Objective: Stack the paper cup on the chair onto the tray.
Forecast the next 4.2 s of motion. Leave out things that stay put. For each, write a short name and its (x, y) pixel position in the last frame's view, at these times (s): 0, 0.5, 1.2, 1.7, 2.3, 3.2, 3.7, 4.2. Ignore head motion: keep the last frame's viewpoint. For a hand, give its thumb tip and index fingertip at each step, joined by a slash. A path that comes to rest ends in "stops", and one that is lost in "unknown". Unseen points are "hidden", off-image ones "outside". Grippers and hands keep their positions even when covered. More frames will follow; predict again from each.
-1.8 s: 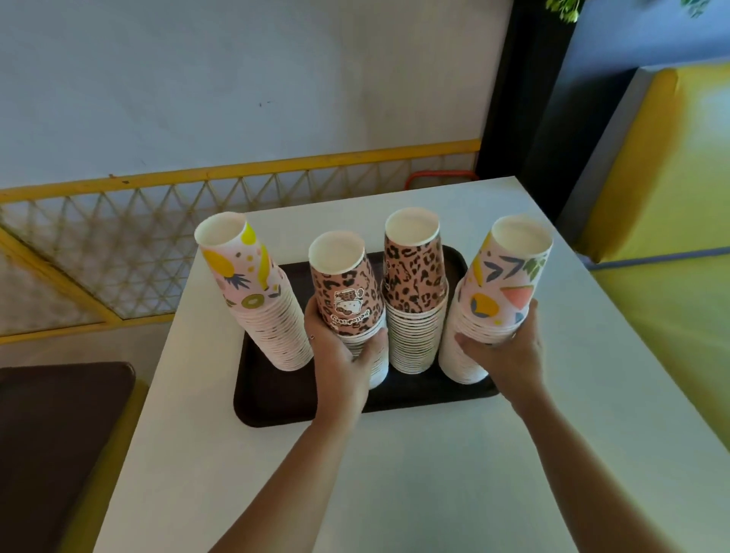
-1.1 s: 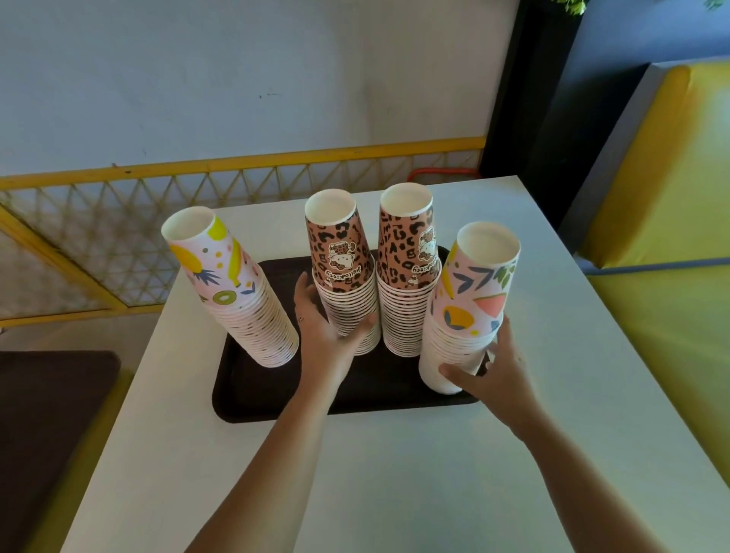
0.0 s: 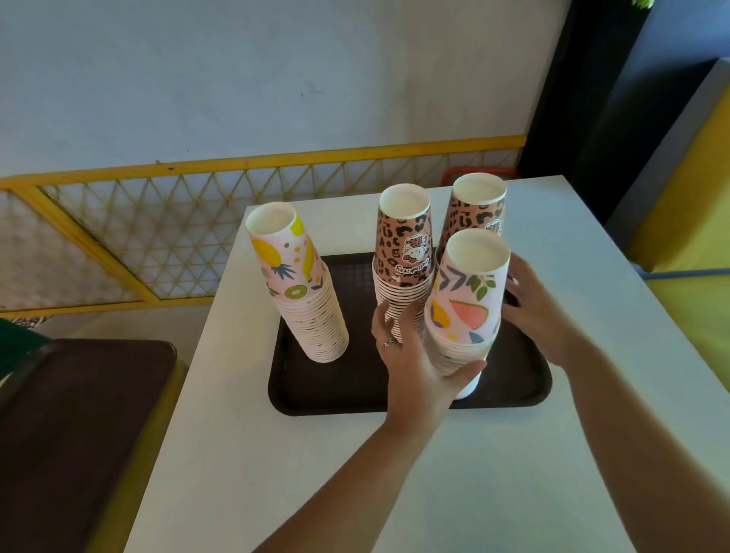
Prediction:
stack of leopard-print paper cups: (403, 269) (403, 269) (403, 269) (392, 240) (392, 285) (351, 297) (368, 257) (385, 222)
stack of leopard-print paper cups: (468, 222) (455, 258) (482, 263) (482, 263) (482, 263) (438, 282) (464, 228) (466, 202)
stack of pink fruit-print paper cups: (465, 314) (419, 321) (406, 316) (375, 315) (329, 321) (253, 342) stops
left hand: (488, 361)/(425, 301) (441, 361)/(383, 297) (427, 353)/(372, 298) (407, 353)/(358, 303) (355, 356)/(306, 309) (382, 353)/(326, 317) (412, 321)/(361, 283) (419, 297)/(373, 256)
right hand: (467, 298)/(488, 248) (432, 315)/(463, 260) (412, 183)/(427, 131) (376, 282)/(412, 226) (366, 301)/(408, 247) (395, 350)/(451, 299) (432, 311)/(478, 259) (437, 280)/(478, 232)

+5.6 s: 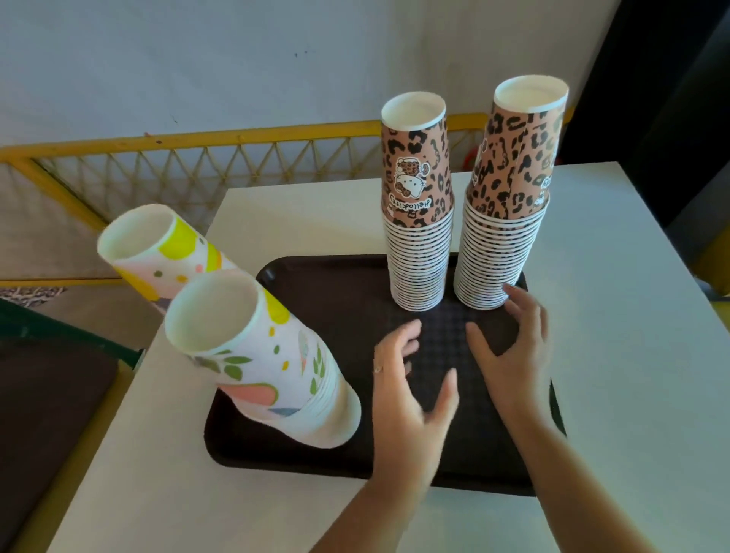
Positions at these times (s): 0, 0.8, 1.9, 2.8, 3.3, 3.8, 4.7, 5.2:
stack of pink fruit-print paper cups: (188, 274) (188, 274) (176, 268) (187, 268) (190, 248) (189, 237) (182, 203) (188, 204)
stack of pink fruit-print paper cups: (268, 363) (407, 340) (279, 294) (297, 278) (313, 252) (323, 239) (304, 200) (319, 198)
left hand: (453, 375)/(423, 327) (328, 410)/(270, 355) (243, 372)/(185, 295) (253, 360)/(190, 304) (265, 343)/(192, 287) (262, 330)/(189, 282) (255, 284)/(182, 246) (259, 277)/(188, 236)
right hand: (465, 327)/(498, 287) (364, 435)/(427, 365) (264, 391)/(338, 323) (265, 362)/(342, 312) (279, 346)/(361, 294) (290, 334)/(364, 286) (273, 284)/(345, 248) (285, 283)/(350, 253)

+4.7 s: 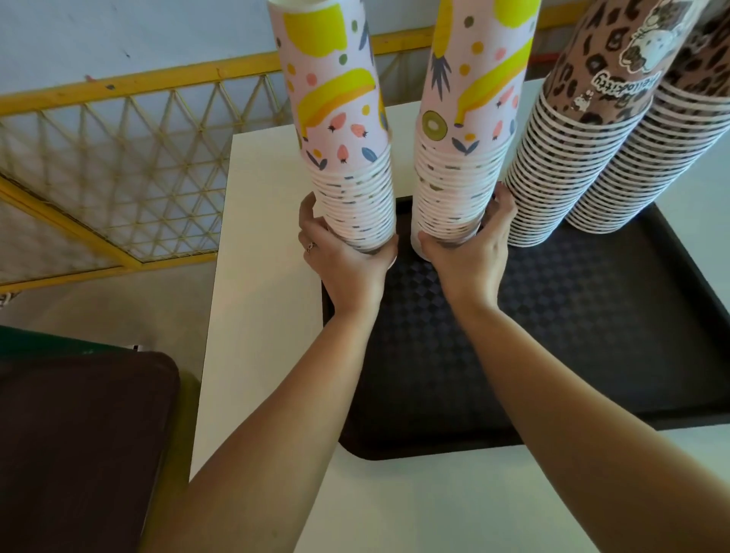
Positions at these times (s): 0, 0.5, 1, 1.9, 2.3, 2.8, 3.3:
stack of pink fruit-print paper cups: (344, 143) (343, 145) (324, 148) stops
stack of leopard-print paper cups: (587, 114) (587, 114) (587, 114) (587, 114) (587, 114) (587, 114) (572, 110)
stack of leopard-print paper cups: (673, 125) (673, 125) (673, 125) (673, 125) (657, 104) (715, 84) (715, 84)
stack of pink fruit-print paper cups: (468, 131) (468, 132) (443, 146) (420, 141) (425, 132) (440, 126) (456, 118)
left hand: (398, 233)/(314, 199) (396, 226)/(315, 188) (387, 266)/(349, 258) (449, 229)/(392, 192) (457, 222)/(403, 190) (476, 220)/(418, 183) (478, 221)/(429, 185)
right hand: (420, 230)/(497, 185) (421, 231)/(489, 192) (477, 236)/(522, 218) (544, 207)/(609, 196) (562, 192)/(642, 152) (543, 222)/(618, 195) (511, 222)/(573, 177)

